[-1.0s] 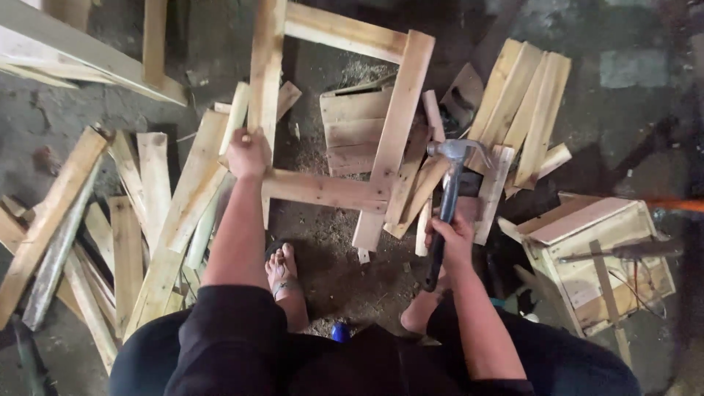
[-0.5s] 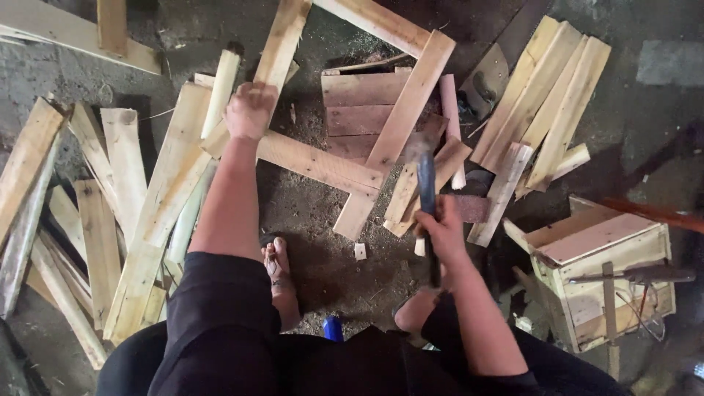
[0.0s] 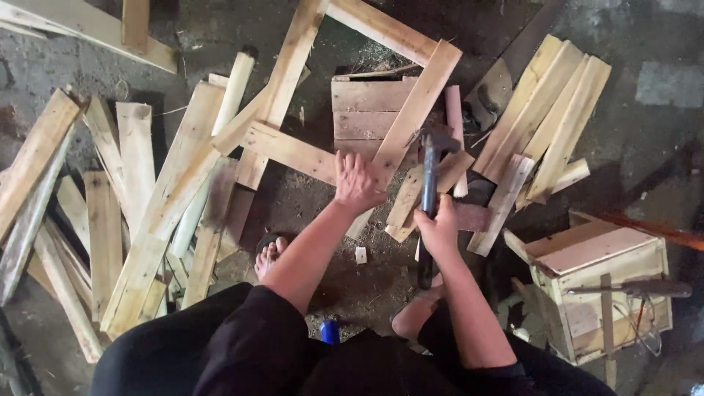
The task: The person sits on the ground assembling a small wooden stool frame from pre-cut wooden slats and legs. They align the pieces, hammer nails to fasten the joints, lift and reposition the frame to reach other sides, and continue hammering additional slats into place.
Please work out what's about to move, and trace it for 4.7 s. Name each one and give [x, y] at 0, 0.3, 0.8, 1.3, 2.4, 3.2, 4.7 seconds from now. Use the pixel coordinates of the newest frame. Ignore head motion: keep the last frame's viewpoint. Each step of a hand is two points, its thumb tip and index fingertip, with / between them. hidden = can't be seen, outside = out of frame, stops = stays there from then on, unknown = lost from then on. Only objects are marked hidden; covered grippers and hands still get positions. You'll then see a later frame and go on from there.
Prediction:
claw hammer: [429, 187] [427, 168] [392, 147] [403, 162] [374, 135] [382, 135] [387, 139]
wooden slat frame: [308, 158] [297, 131] [289, 129] [290, 129] [298, 127] [295, 129] [308, 136]
left hand: [381, 188]/[368, 170] [372, 171]/[360, 151] [378, 165]/[363, 138] [376, 162]/[363, 138] [381, 163]/[368, 142] [372, 159]/[365, 146] [382, 146]/[367, 141]
right hand: [416, 211]/[429, 203] [412, 193]/[433, 173] [399, 180]/[401, 151] [422, 201]/[417, 168] [402, 163]/[389, 139] [406, 165]/[395, 135] [411, 168]/[395, 136]

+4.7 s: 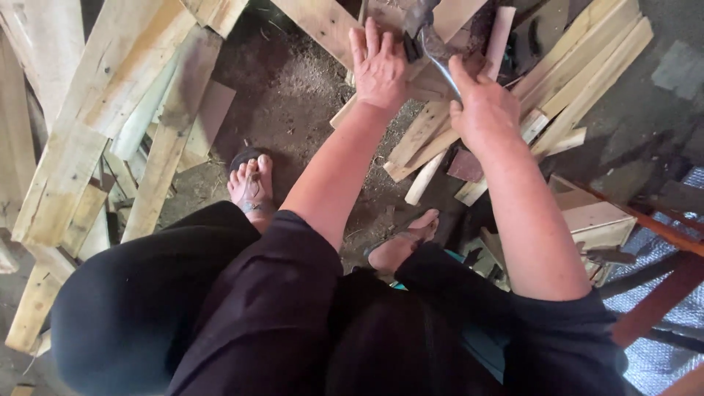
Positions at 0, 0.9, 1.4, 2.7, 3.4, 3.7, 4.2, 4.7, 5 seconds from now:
claw hammer: [440, 57] [464, 127] [434, 73] [447, 106] [441, 75] [429, 76] [439, 65] [457, 49] [462, 69]
wooden slat frame: [321, 22] [317, 8] outside [319, 16] [331, 10] [316, 7] outside stops
left hand: [417, 64]/[396, 52] [413, 74]/[425, 53] [407, 80]/[396, 45] [414, 59]/[412, 54] [426, 92]/[414, 48] [406, 90]/[395, 58] [397, 89]/[386, 55] [420, 76]/[412, 58] [400, 88]/[395, 50]
right hand: [458, 104]/[453, 55] [453, 154]/[460, 147] [422, 113]/[435, 100] [434, 127]/[438, 132] [426, 106]/[436, 107] [426, 109]/[441, 96] [454, 93]/[464, 77] [484, 72]/[486, 80] [465, 111]/[475, 95]

